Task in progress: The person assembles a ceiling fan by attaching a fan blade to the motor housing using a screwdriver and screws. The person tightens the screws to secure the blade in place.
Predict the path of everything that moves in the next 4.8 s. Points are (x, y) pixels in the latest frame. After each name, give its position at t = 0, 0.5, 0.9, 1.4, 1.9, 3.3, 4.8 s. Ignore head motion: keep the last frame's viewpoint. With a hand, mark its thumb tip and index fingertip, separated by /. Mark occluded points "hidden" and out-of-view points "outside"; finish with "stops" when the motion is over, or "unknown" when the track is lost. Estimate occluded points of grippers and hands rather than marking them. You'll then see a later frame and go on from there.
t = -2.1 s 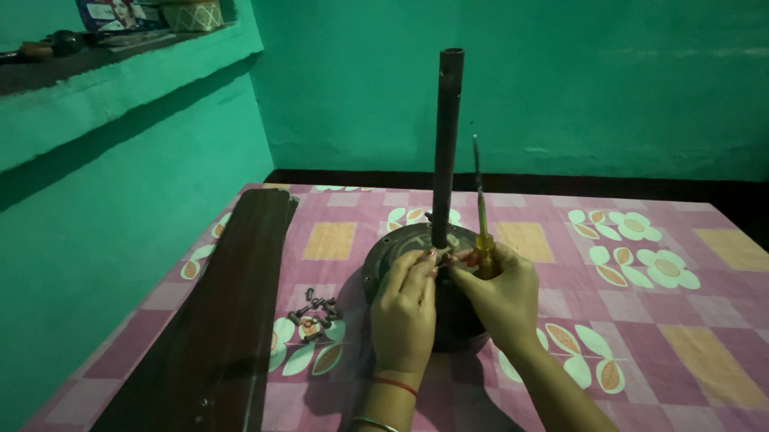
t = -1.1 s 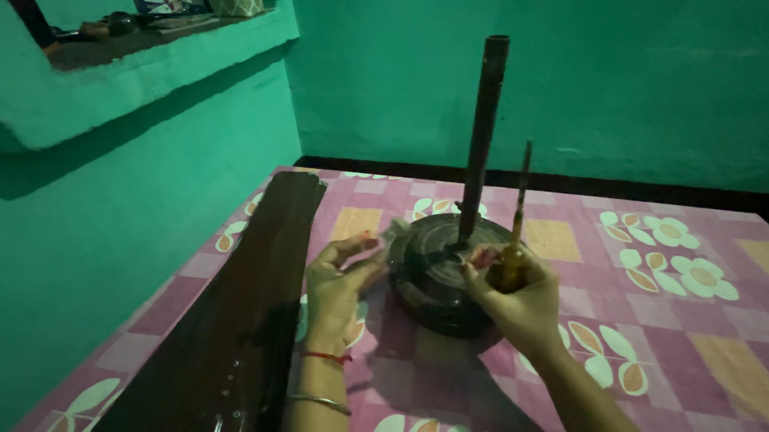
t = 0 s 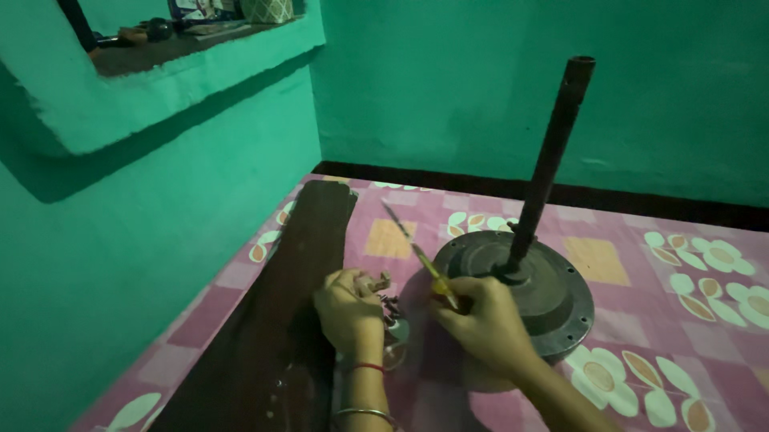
yellow-handled screwdriver: (430, 269) (382, 248) (381, 260) (386, 244) (461, 254) (709, 353) (731, 388)
left hand: (362, 282)/(364, 275) (357, 282)/(355, 274) (353, 281)/(358, 272) (351, 277)/(355, 267) (369, 275)/(374, 257) (451, 302)/(434, 293) (437, 277)/(438, 267)
right hand: (441, 308)/(441, 295) (388, 270)/(400, 264) (397, 282)/(402, 278) (392, 266)/(402, 261) (457, 292)/(451, 292) (659, 344)/(690, 307) (588, 295)/(561, 304)

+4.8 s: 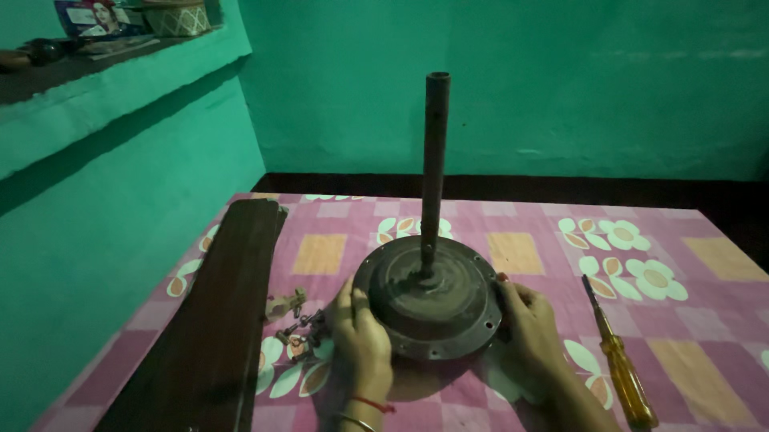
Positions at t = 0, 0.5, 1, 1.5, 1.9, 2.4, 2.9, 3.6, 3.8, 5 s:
round fan motor housing with downrod: (428, 288) (432, 290) (429, 291) (432, 292) (430, 297) (439, 299) stops
left hand: (365, 283)/(367, 273) (380, 302)/(376, 290) (359, 290)/(355, 278) (368, 276)/(363, 270) (379, 252)/(365, 235) (433, 235)/(431, 231) (415, 233)/(421, 236) (420, 237)/(418, 240) stops
right hand: (505, 284)/(485, 295) (508, 290)/(499, 287) (497, 289)/(487, 274) (500, 291)/(489, 284) (497, 292)/(505, 288) (490, 290)/(479, 273) (450, 224)/(437, 234) (448, 237)/(448, 249) (448, 239)/(446, 247) (466, 255)/(446, 251)

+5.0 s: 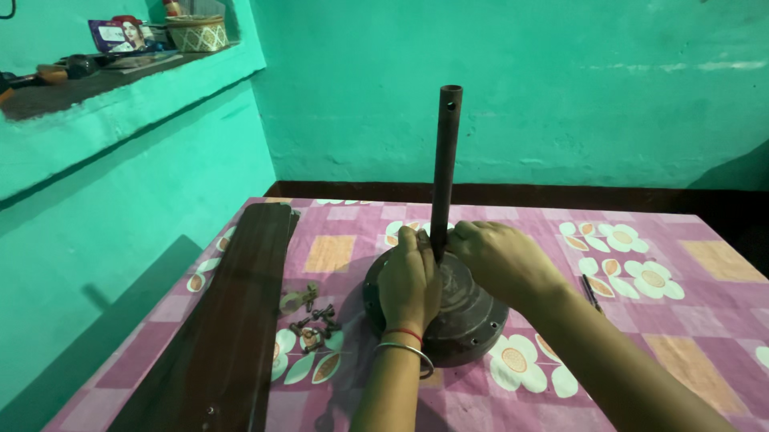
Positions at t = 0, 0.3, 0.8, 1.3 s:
right hand: (469, 252)/(450, 248) (452, 249)/(457, 248) (456, 264)/(447, 244) (450, 246)/(446, 244)

